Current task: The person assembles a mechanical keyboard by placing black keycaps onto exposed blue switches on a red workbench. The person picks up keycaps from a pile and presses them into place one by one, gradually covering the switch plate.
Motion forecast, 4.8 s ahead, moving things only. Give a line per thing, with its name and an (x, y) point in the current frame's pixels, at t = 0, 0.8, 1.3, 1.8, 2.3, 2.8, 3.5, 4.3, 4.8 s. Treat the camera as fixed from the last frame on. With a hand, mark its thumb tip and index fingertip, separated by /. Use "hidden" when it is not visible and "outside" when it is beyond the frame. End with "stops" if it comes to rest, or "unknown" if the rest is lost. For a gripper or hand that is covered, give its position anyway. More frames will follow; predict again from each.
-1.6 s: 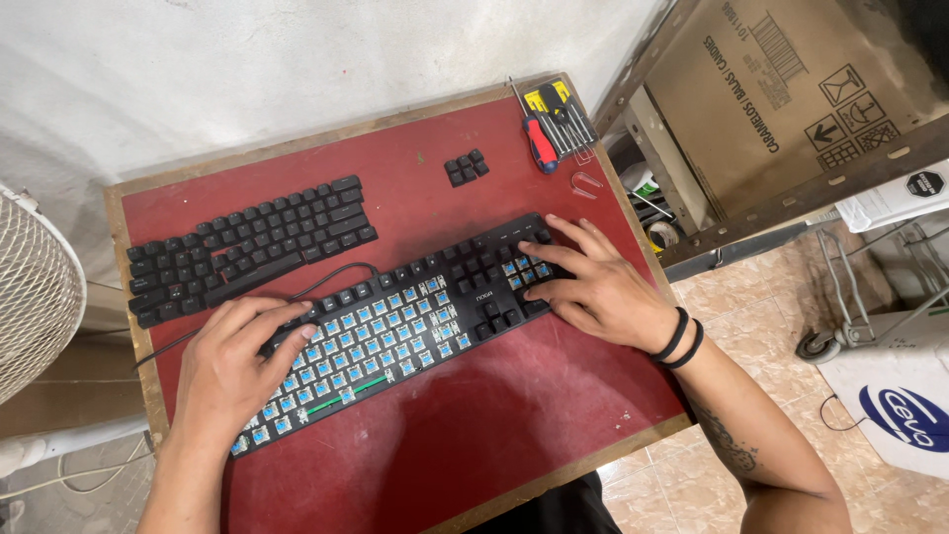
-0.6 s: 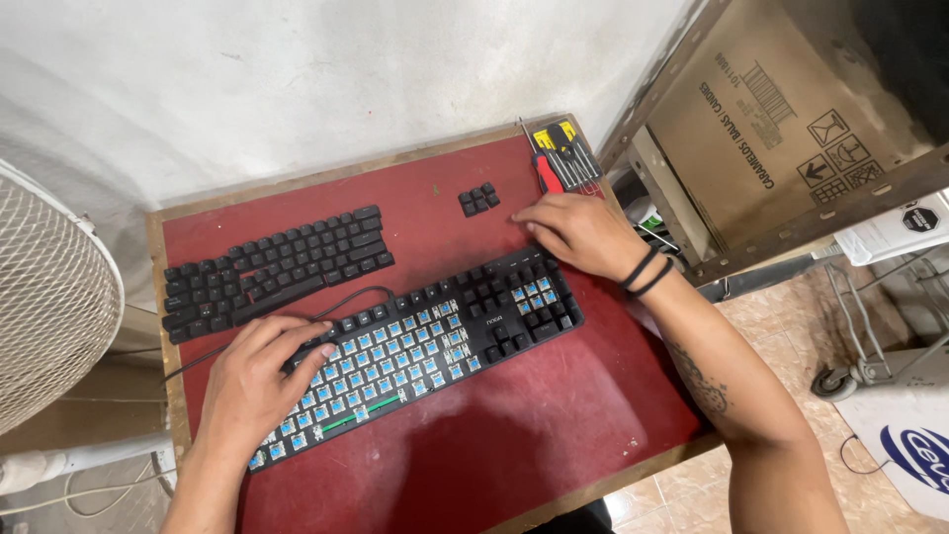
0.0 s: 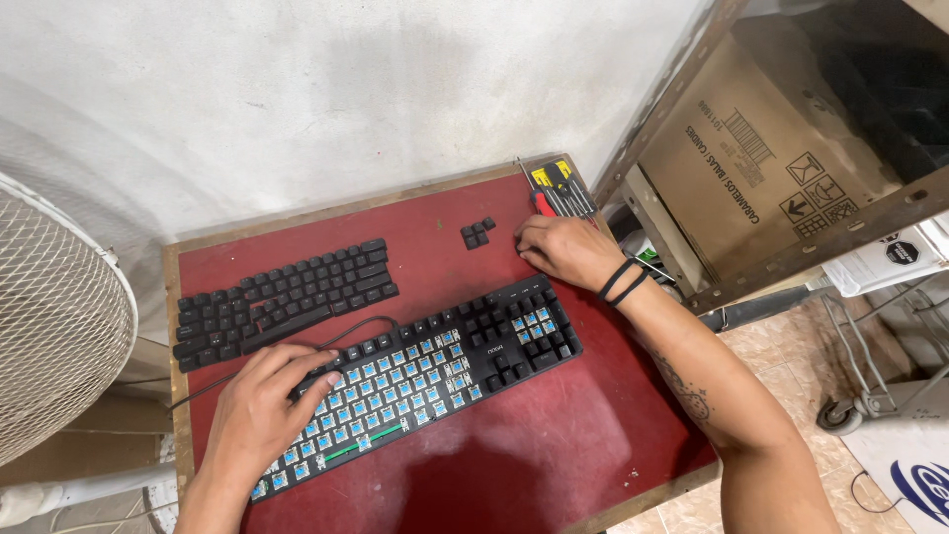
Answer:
black keycap: (519, 243) (553, 324) stops
right hand: (525, 253)/(528, 250) (560, 332)/(553, 325) (572, 330)/(554, 326) (577, 334)/(555, 328) (575, 333)/(557, 330) (574, 327)/(556, 327) (574, 325)/(558, 328) (531, 260)/(516, 257) (498, 249)/(498, 242)

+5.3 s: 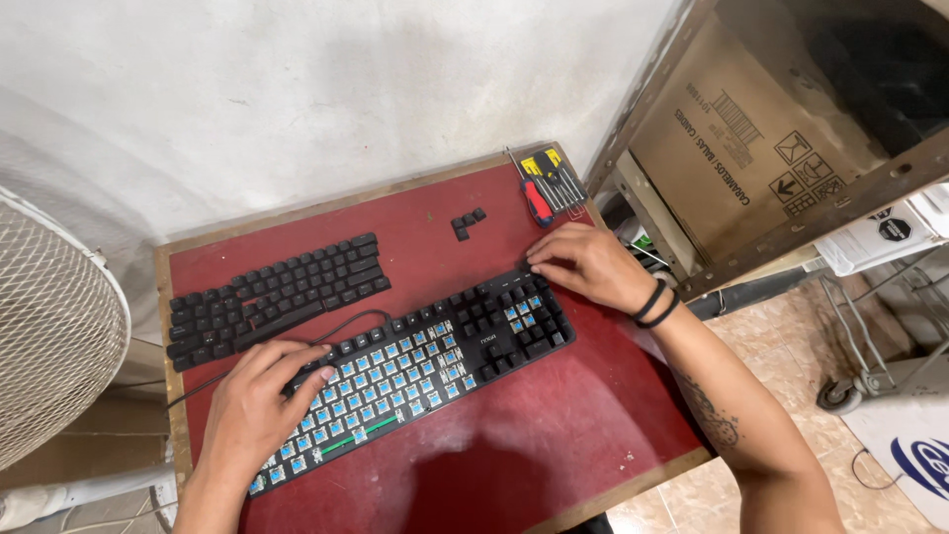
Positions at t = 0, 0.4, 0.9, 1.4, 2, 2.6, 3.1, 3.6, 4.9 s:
black keycap: (526, 267) (533, 319) stops
black keycap: (461, 234) (461, 234) (461, 234) (461, 234) (461, 234) (461, 234) (461, 234) (461, 234) (519, 325)
right hand: (534, 271)/(530, 265) (539, 329)/(532, 317) (546, 331)/(534, 323) (553, 326)/(537, 326) (555, 324)/(539, 326) (554, 323)/(537, 325) (542, 307)/(532, 304) (480, 241)/(466, 230) (526, 335)/(520, 324)

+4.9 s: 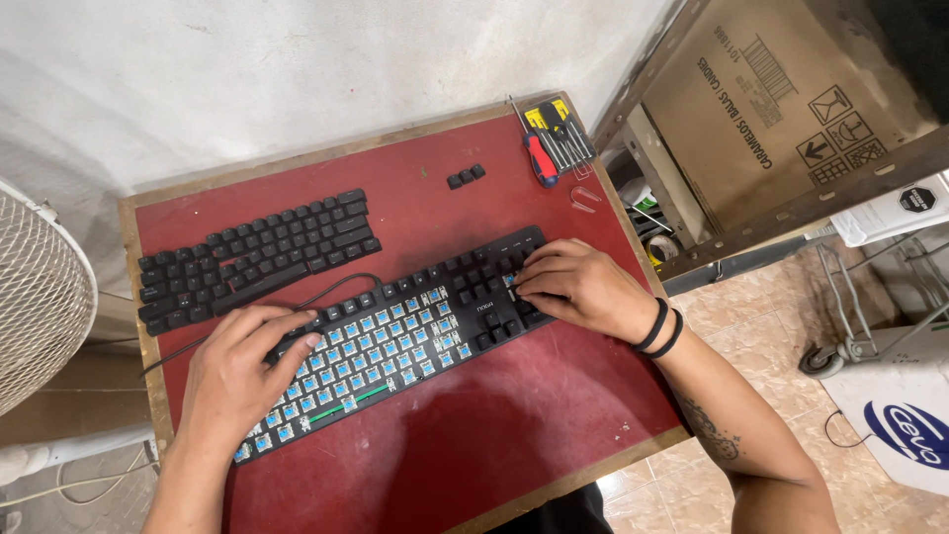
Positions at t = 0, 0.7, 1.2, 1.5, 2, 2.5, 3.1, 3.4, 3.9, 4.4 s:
black keycap: (477, 171) (477, 171) (477, 171) (477, 171) (477, 171) (477, 171) (477, 171) (477, 171) (475, 171) (513, 194)
right hand: (524, 303)/(517, 291) (538, 287)/(526, 290) (535, 293)/(521, 296) (534, 296)/(520, 299) (534, 296)/(520, 299) (534, 298)/(520, 303) (535, 294)/(522, 298) (527, 260)/(517, 252) (485, 184)/(460, 129) (518, 202)/(510, 179)

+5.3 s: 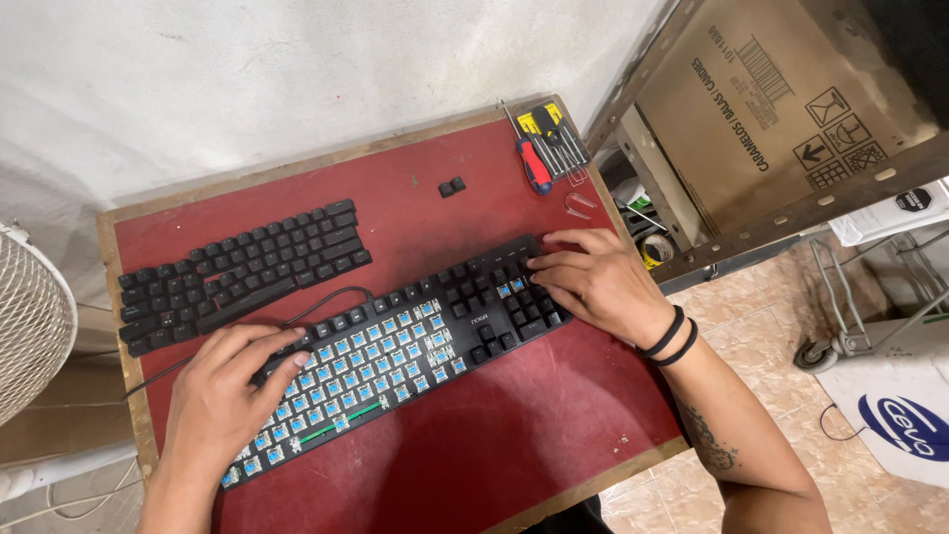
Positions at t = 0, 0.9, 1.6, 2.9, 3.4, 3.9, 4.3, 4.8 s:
black keycap: (457, 184) (457, 184) (457, 184) (457, 184) (457, 184) (456, 182) (488, 207) (517, 281)
right hand: (540, 286)/(532, 276) (560, 271)/(542, 275) (552, 276)/(535, 279) (549, 276)/(534, 278) (512, 227)/(499, 189) (461, 191)/(432, 136) (494, 214)/(477, 182) (526, 288)/(519, 278)

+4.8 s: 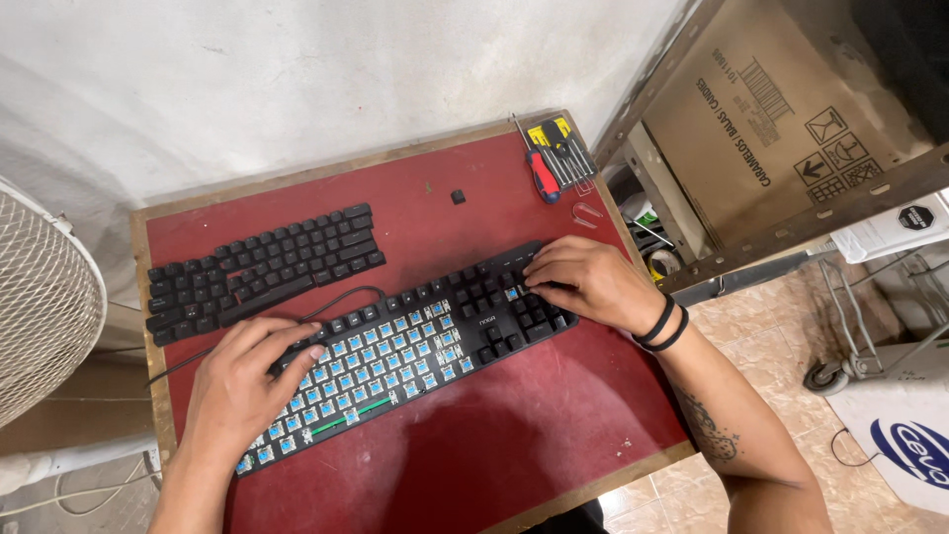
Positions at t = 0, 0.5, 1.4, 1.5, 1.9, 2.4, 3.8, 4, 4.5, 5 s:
right hand: (533, 292)/(527, 282) (534, 299)/(526, 285) (547, 284)/(544, 289) (555, 273)/(543, 290) (548, 274)/(529, 289) (548, 277)/(529, 293) (556, 275)/(530, 290) (558, 272)/(528, 289) (513, 239)/(496, 210) (459, 204)/(432, 161)

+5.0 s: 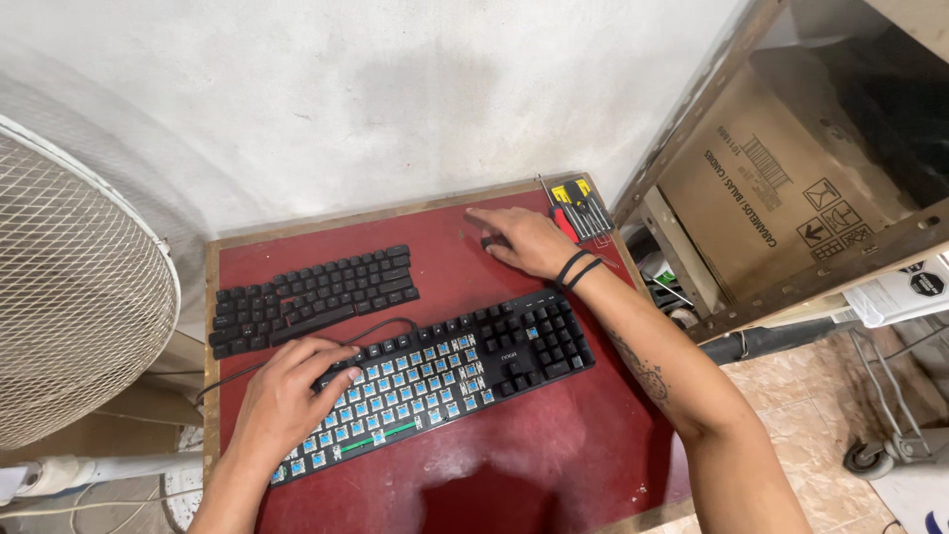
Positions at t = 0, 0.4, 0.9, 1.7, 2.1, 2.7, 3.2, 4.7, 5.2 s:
black keycap: (486, 242) (508, 267) (531, 320) (530, 329) stops
right hand: (489, 248)/(467, 209) (511, 274)/(506, 263) (542, 331)/(538, 330) (554, 336)/(539, 333) stops

